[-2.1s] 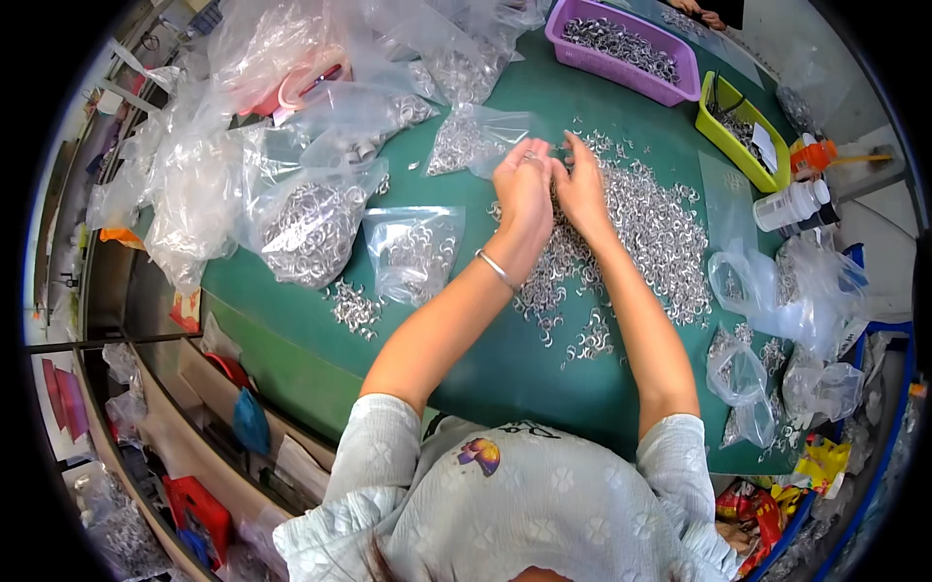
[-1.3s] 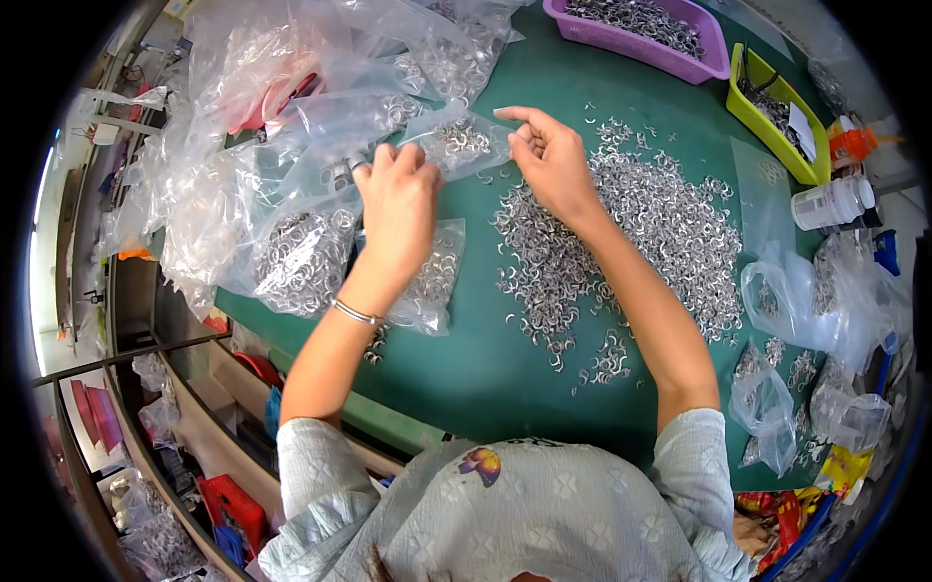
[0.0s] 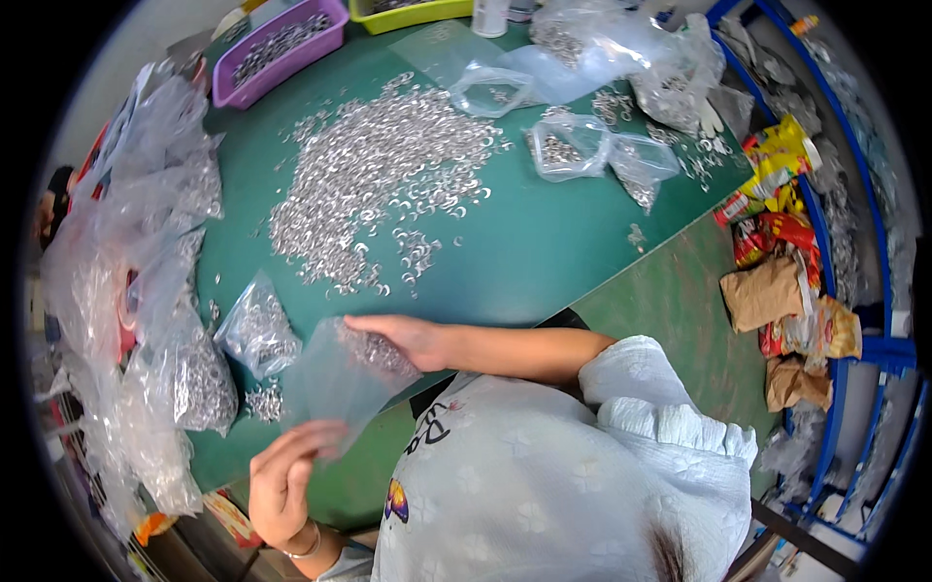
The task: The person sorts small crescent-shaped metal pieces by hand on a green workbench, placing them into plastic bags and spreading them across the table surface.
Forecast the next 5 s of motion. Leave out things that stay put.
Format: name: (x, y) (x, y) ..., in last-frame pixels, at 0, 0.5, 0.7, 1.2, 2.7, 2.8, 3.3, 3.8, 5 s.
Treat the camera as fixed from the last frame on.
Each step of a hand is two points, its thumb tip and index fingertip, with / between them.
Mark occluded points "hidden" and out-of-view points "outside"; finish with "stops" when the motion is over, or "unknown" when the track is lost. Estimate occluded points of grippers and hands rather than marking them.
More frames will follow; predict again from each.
clear plastic bag of metal pieces: (349, 374) (367, 362) (376, 353) (388, 350) (368, 359) (369, 354) (385, 313) (380, 353) (368, 380)
clear plastic bag with rolled rim: (259, 329) (259, 329) (259, 329) (259, 329) (259, 329) (259, 329) (259, 329) (259, 329) (283, 311)
left hand: (324, 448)/(333, 431) (389, 386)/(355, 318) (398, 387)/(377, 330) (391, 384)/(390, 354) (373, 425)/(371, 414) (377, 419)/(378, 404) (404, 385)/(365, 363) (369, 383)/(339, 370) (295, 322)/(290, 307)
right hand: (347, 317)/(340, 345) (363, 319)/(356, 316) (380, 317)/(373, 328) (387, 309)/(385, 306) (404, 384)/(349, 333) (415, 393)/(353, 349) (380, 318)/(372, 313) (406, 383)/(352, 340) (282, 322)/(259, 289)

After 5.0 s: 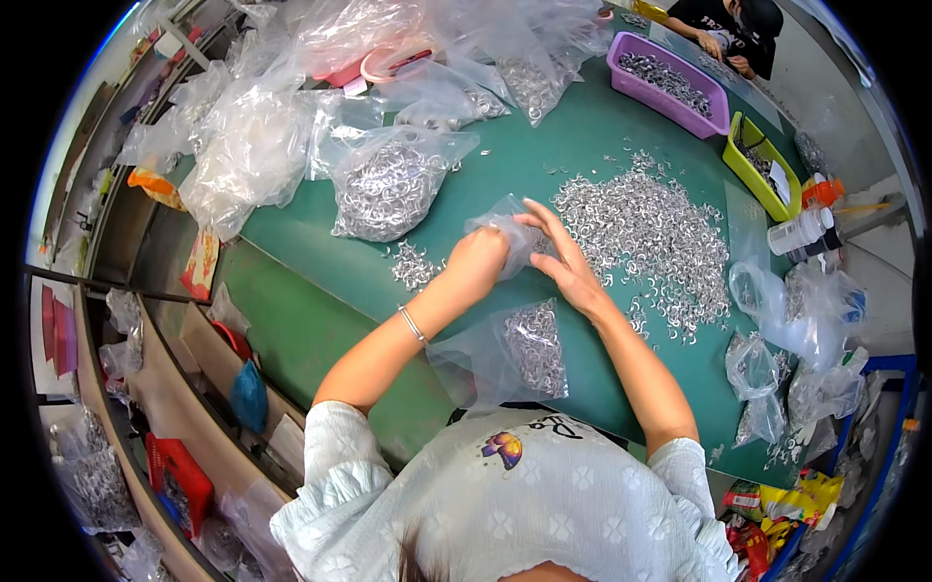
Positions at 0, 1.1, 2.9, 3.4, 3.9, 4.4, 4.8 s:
clear plastic bag with rolled rim: (505, 237) (496, 237) (559, 201) (591, 187) (604, 206) (630, 240) (630, 243)
handful of crescent metal pieces: hidden (507, 231) (545, 193) (569, 176) (561, 172) (487, 219) (462, 231)
left hand: (501, 254)/(511, 241) (509, 220)/(506, 202) (572, 169)/(579, 180) (589, 151)/(597, 161) (574, 141)/(584, 148) (488, 188)/(500, 186) (459, 195)/(470, 193)
right hand: (522, 252)/(524, 209) (517, 208)/(510, 218) (619, 205)/(615, 193) (634, 213)/(632, 201) (654, 230)/(653, 221) (664, 254)/(687, 239) (470, 380)/(477, 342)

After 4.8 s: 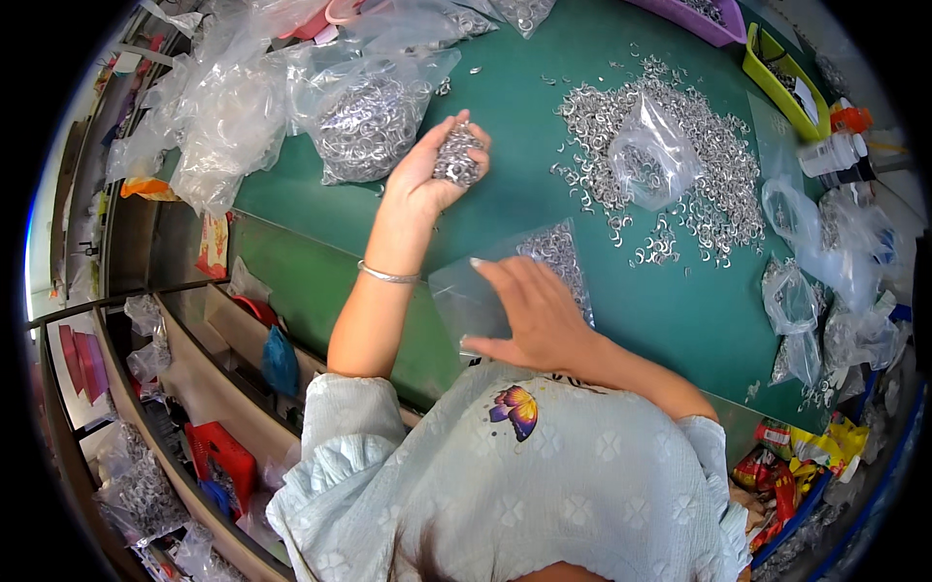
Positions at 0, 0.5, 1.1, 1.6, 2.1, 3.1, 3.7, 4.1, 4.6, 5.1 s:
clear plastic bag of metal pieces: (532, 276) (515, 261) (480, 193) (484, 188) (497, 206) (493, 205) (496, 196) (500, 198) (505, 188) (556, 193)
handful of crescent metal pieces: (457, 156) (395, 217) (415, 217) (416, 207) (447, 158) (491, 152) (506, 169) hidden hidden hidden
left hand: (448, 117)/(461, 113) (377, 172)/(390, 161) (398, 172)/(418, 168) (401, 164)/(419, 159) (428, 113)/(447, 110) (485, 108)/(502, 115) (505, 140)/(518, 141) (500, 163)/(512, 153) (476, 169)/(491, 160) (521, 210)/(504, 144)
right hand: (482, 319)/(485, 275) (523, 231)/(511, 218) (499, 162)/(482, 128) (497, 171)/(477, 135) (523, 191)/(501, 182) (518, 215)/(494, 203) (527, 213)/(507, 200) (548, 216)/(529, 198) (580, 188)/(553, 167) (619, 223)/(605, 196)

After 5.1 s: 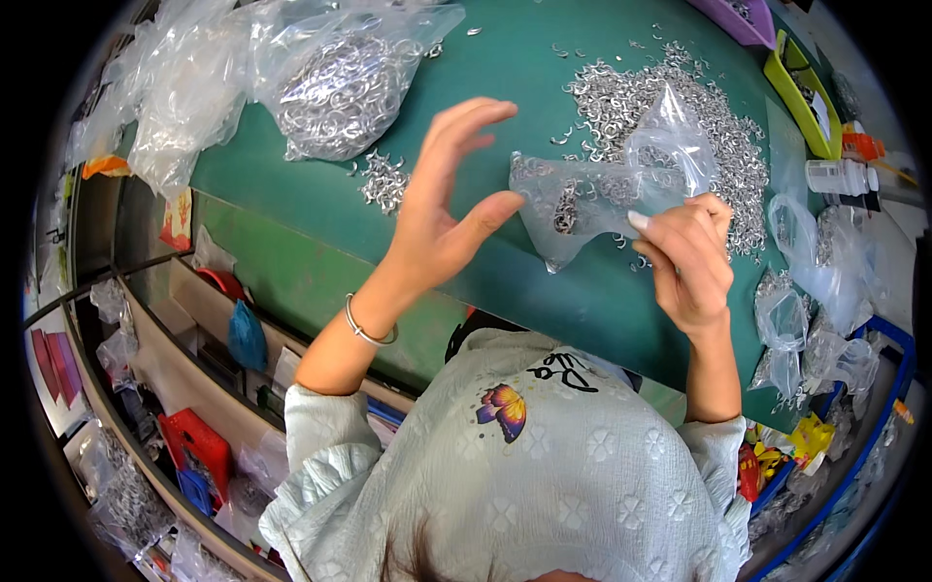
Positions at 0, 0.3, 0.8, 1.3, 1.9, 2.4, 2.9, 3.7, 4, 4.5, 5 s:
clear plastic bag of metal pieces: (575, 201) (584, 204) (586, 224) (544, 211) (556, 189) (494, 60) (507, 54) stops
clear plastic bag with rolled rim: (670, 145) (670, 145) (670, 145) (670, 145) (670, 145) (670, 145) (670, 145) (622, 178) (561, 216) (481, 180) (666, 232)
left hand: (531, 218)/(519, 135) (535, 223)/(528, 132) (547, 192)/(542, 197) (490, 215)/(494, 173) (515, 146)/(512, 193) (454, 53)/(459, 64) (469, 38)/(463, 18) (586, 198)/(592, 132) (522, 225)/(536, 188) (414, 214)/(421, 173) (594, 190)/(617, 172)
right hand: (638, 240)/(632, 213) (599, 267)/(588, 245) (614, 261)/(648, 243) (596, 202)/(572, 193) (582, 125)/(604, 153) (520, 22)/(520, 33) (536, 109)/(521, 79) (663, 208)/(664, 173) (591, 243)/(574, 185) (555, 145)/(585, 92) (656, 289)/(692, 252)

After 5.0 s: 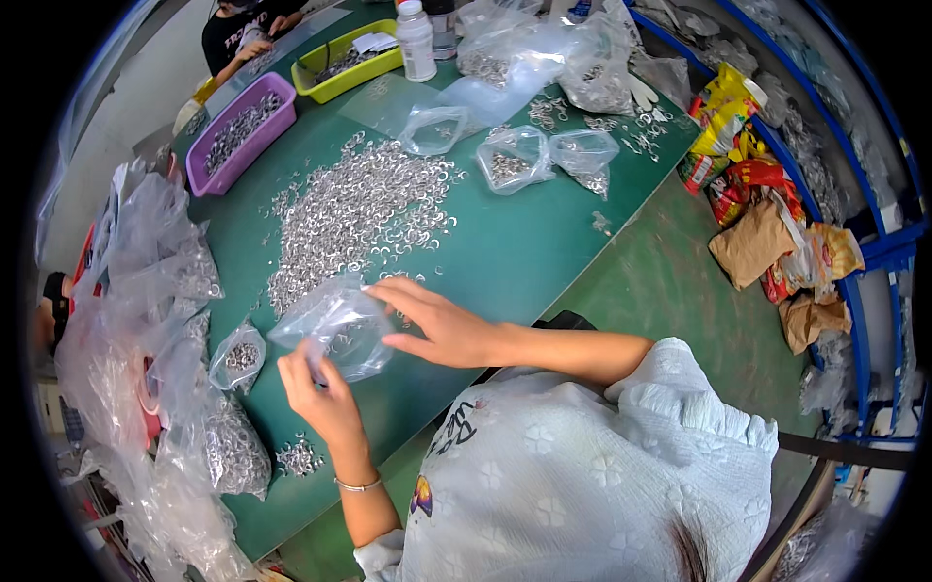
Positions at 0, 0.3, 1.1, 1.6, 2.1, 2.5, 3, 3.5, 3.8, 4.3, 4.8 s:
clear plastic bag with rolled rim: (338, 326) (266, 289) (223, 266) (231, 264) stops
large pile of crescent metal pieces: (361, 215) (361, 215) (361, 215) (350, 228) (351, 247) (350, 247) (359, 251) (359, 253) (351, 249) stops
left hand: (315, 357)/(305, 338) (248, 325)/(229, 309) (235, 285)/(200, 302) (335, 275)/(315, 256) (367, 324)/(350, 295) (399, 338)/(376, 309) (384, 344)/(364, 316) (419, 451)/(413, 414) outside outside outside
right hand: (388, 338)/(371, 295) (448, 326)/(436, 308) (364, 248)/(345, 223) (348, 284)/(325, 255) (419, 298)/(389, 278) (421, 301)/(405, 285) (346, 295)/(322, 273) (438, 314)/(404, 289) (497, 339)/(483, 328) (583, 337)/(583, 324) (592, 319)/(603, 320)

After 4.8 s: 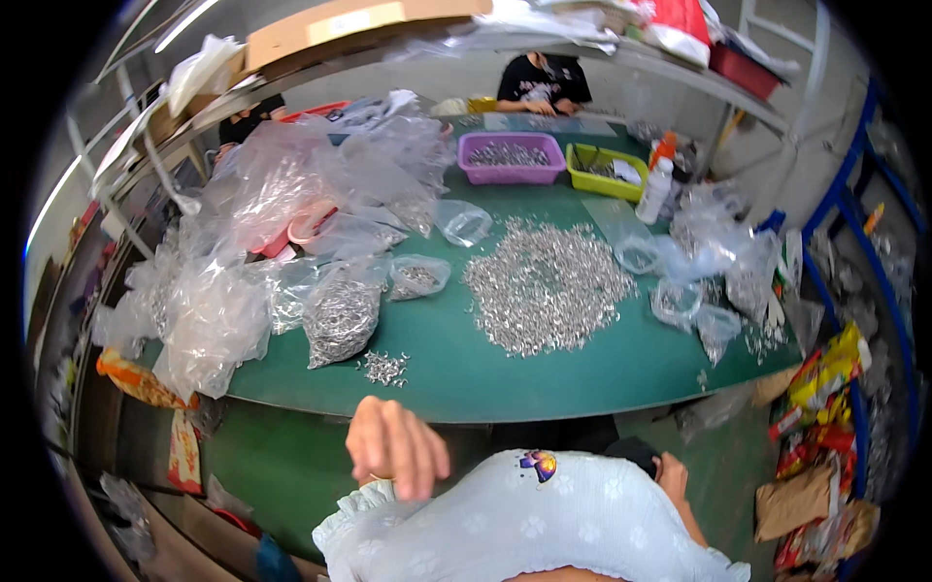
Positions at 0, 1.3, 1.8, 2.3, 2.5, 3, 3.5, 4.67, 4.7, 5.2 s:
left hand: (354, 474)/(372, 470) (596, 422)/(598, 416) (568, 322)/(574, 313) (569, 325)/(573, 320) (561, 328)/(565, 323) (554, 365)/(564, 341) (547, 368)/(560, 342) (536, 367)/(542, 340) (536, 367)/(543, 341) (544, 371)/(554, 342)
right hand: (656, 461)/(662, 467) (639, 469)/(644, 467) (659, 459)/(662, 456) (633, 361)/(629, 352) (605, 349)/(601, 322) (610, 377)/(604, 355) (595, 364)/(593, 335) (568, 378)/(572, 347) (568, 378)/(572, 347) (594, 357)/(596, 334)

